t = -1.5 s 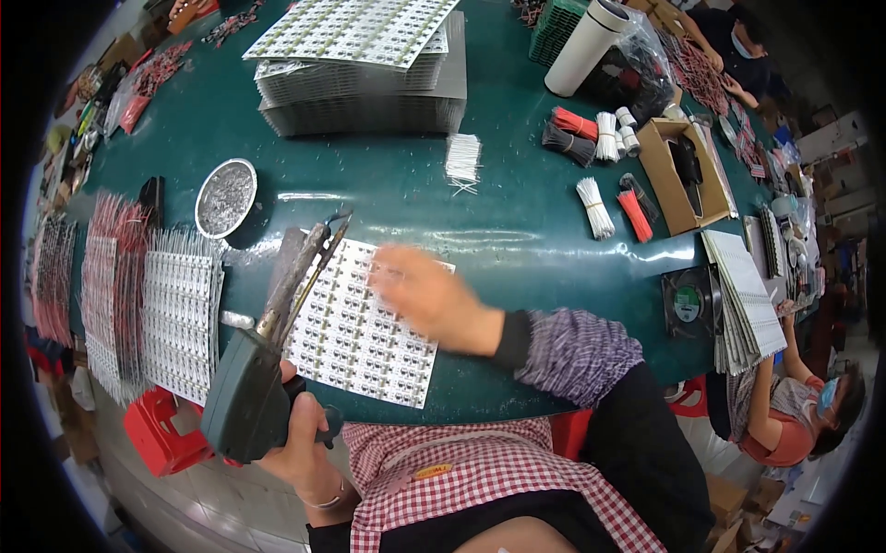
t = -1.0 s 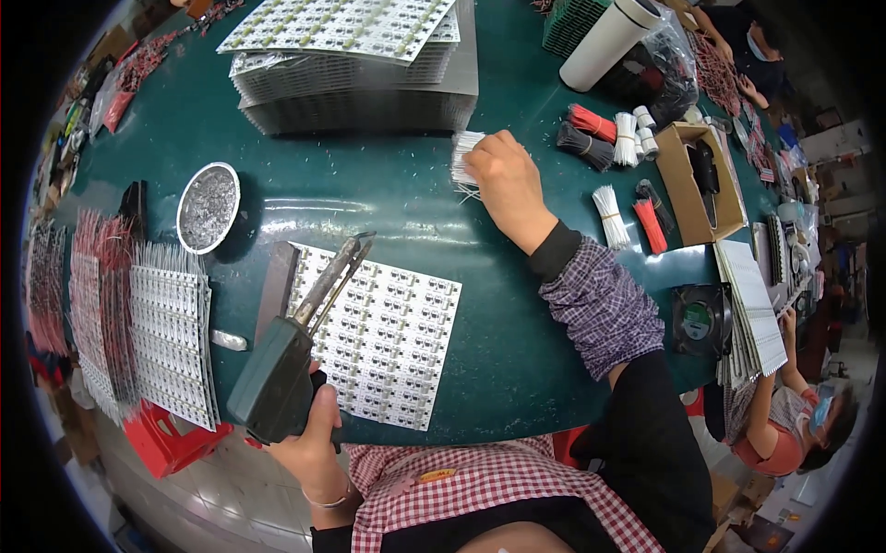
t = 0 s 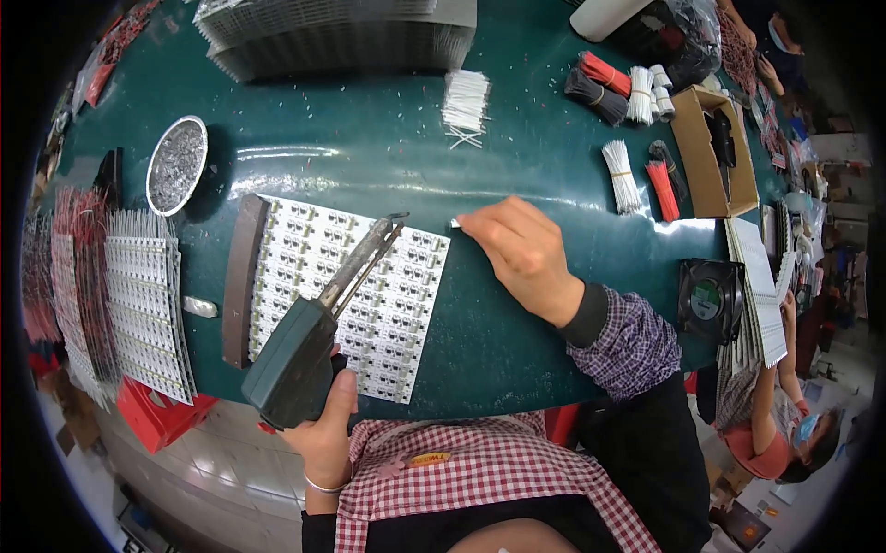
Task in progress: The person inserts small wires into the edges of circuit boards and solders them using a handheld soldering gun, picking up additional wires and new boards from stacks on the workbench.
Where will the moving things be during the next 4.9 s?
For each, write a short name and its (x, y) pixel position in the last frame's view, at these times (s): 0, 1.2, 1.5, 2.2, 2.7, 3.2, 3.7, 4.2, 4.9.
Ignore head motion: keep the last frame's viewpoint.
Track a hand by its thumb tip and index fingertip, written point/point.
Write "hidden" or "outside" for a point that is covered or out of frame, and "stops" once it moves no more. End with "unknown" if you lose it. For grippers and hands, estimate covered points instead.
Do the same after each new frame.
dark green soldering gun: (303, 346) (360, 347) (363, 345) (355, 353) (353, 357) (363, 353) (347, 363) (360, 354) (220, 404)
small bunch of short white wires: (458, 223) (451, 247) (449, 247) (448, 248) stops
left hand: (347, 377)/(312, 340) (390, 379)/(375, 370) (388, 373)/(370, 366) (382, 373)/(369, 367) (377, 377)/(364, 371) (381, 375)/(370, 368) (376, 382)/(359, 373) (382, 375)/(369, 372) (266, 407)/(247, 398)
right hand: (477, 229)/(470, 223) (471, 254)/(463, 245) (473, 255)/(462, 246) (473, 255)/(461, 246) (470, 268)/(463, 250) (469, 262)/(457, 249) stops

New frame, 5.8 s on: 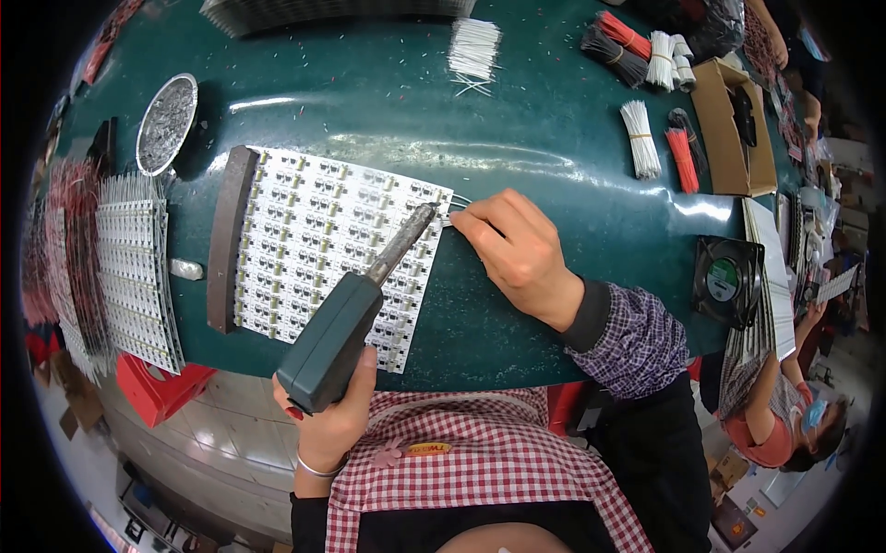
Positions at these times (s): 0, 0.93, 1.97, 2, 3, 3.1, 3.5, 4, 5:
dark green soldering gun: (341, 322) (332, 334) (346, 336) (342, 338) (349, 342) (349, 342) (334, 349) (341, 353) (342, 359)
left hand: (370, 355)/(352, 343) (362, 360)/(348, 350) (368, 363)/(357, 354) (367, 363)/(355, 354) (366, 368)/(358, 358) (365, 369)/(357, 360) (365, 374)/(350, 365) (363, 377)/(352, 367) (361, 382)/(349, 370)
right hand: (474, 231)/(463, 218) (473, 231)/(463, 219) (473, 237)/(460, 223) (473, 237)/(460, 223) (469, 248)/(455, 232) (469, 248)/(455, 232) (468, 245)/(456, 231) (467, 261)/(455, 243) (465, 263)/(455, 245)

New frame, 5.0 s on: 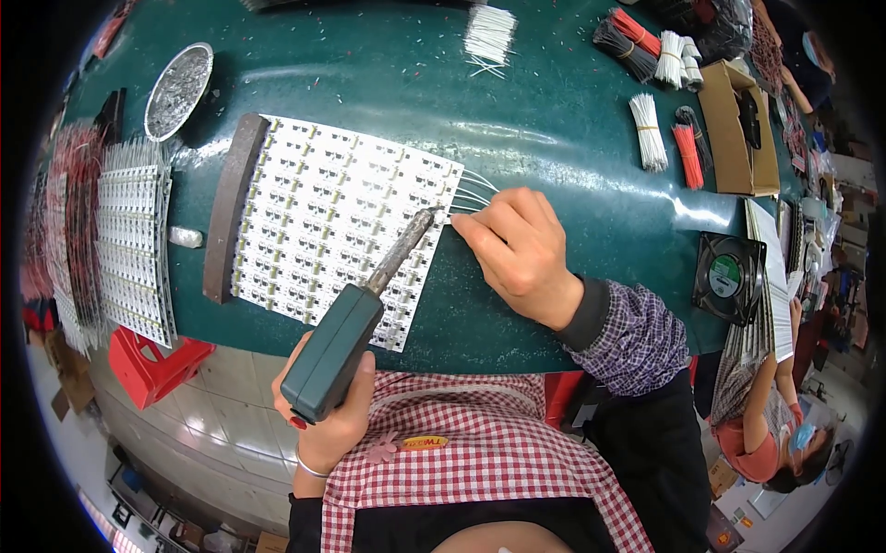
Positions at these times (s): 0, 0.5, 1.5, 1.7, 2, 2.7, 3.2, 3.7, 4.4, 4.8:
dark green soldering gun: (343, 333) (348, 336) (339, 345) (344, 344) (350, 341) (342, 347) (351, 341) (346, 343) (346, 350) (352, 349)
left hand: (361, 358)/(349, 345) (362, 362)/(355, 349) (359, 370)/(347, 357) (360, 370)/(353, 361) (362, 367)/(357, 358) (360, 373)/(350, 362) (364, 367)/(356, 361) (362, 368)/(355, 358) (361, 375)/(354, 368) (364, 375)/(358, 368)
right hand: (475, 240)/(467, 220) (472, 248)/(462, 229) (472, 246)/(456, 237) (470, 246)/(457, 239) (468, 253)/(458, 237) (470, 245)/(458, 236) (472, 245)/(458, 235) (469, 244)/(456, 235) (465, 259)/(456, 245) (466, 257)/(456, 246)

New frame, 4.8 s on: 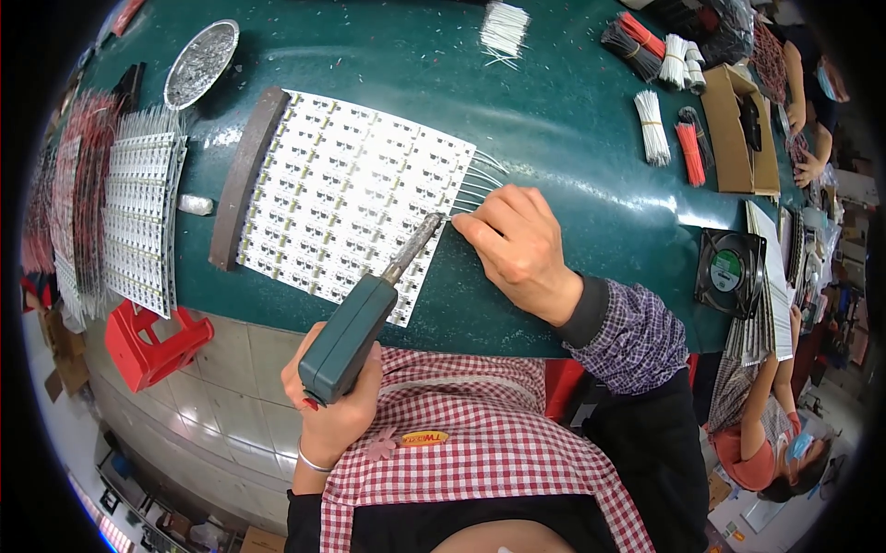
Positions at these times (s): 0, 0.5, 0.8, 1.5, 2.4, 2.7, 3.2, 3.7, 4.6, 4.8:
dark green soldering gun: (359, 321) (341, 332) (343, 334) (354, 329) (346, 340) (354, 338) (350, 341) stops
left hand: (368, 349)/(363, 340) (360, 354)/(353, 343) (364, 358)/(355, 348) (368, 357)/(361, 347) (363, 365)/(356, 355) (364, 364)/(359, 356) (364, 367)/(357, 357) stops
right hand: (476, 236)/(468, 223) (475, 230)/(463, 221) (474, 242)/(468, 227) (470, 242)/(460, 229) (469, 248)/(457, 240) stops

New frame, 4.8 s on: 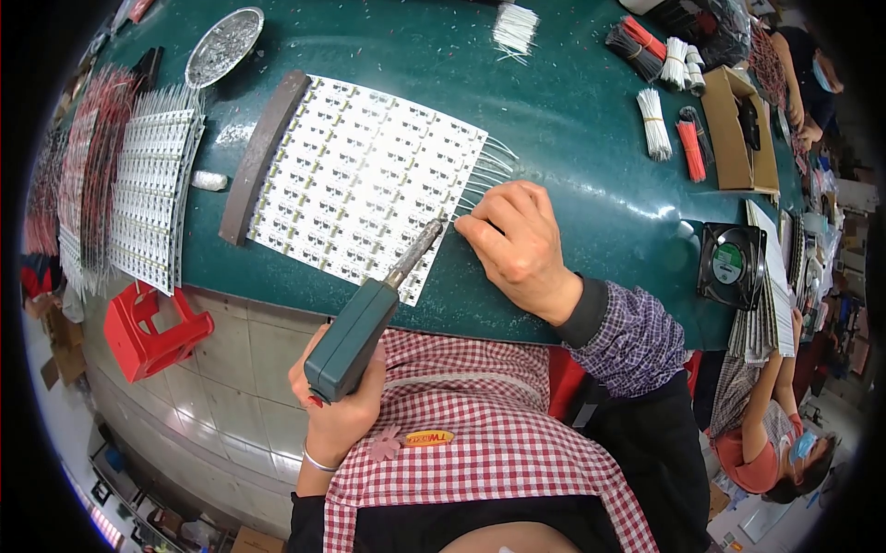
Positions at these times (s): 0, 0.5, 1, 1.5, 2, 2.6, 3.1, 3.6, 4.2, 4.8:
dark green soldering gun: (361, 324) (321, 345) (292, 354) (303, 312) (296, 285) (305, 296) (275, 350) (244, 402) (231, 385) (224, 349)
left hand: (371, 352)/(365, 339) (352, 364)/(338, 343) (338, 367)/(313, 347) (344, 339)/(332, 329) (336, 307)/(330, 307) (345, 322)/(329, 298) (326, 370)/(306, 346) (299, 408)/(275, 388) (290, 397)/(264, 373) (288, 364)/(266, 339)
right hand: (473, 232)/(468, 224) (471, 237)/(468, 226) outside outside (464, 526)/(424, 517) outside outside unknown

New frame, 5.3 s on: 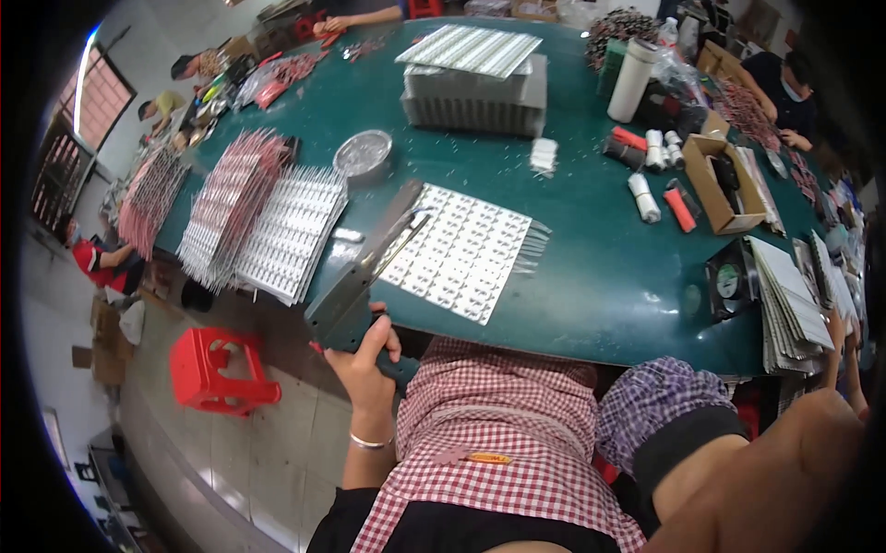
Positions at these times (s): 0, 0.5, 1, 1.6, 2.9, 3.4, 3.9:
dark green soldering gun: (343, 303) (331, 288) (337, 264) (332, 268) (344, 249) (341, 243) (342, 242)
left hand: (382, 318)/(374, 304) (367, 297)/(356, 283) (369, 276)/(360, 265) (363, 277)/(349, 264) (371, 258)/(356, 247) (374, 257)/(359, 241) (372, 256)/(361, 241)
right hand: (603, 527)/(526, 497) (768, 440)/(749, 432) (730, 347)/(702, 346) (643, 358)/(626, 370) (706, 157)/(704, 162) (591, 274)/(594, 270) (579, 369)/(591, 352)

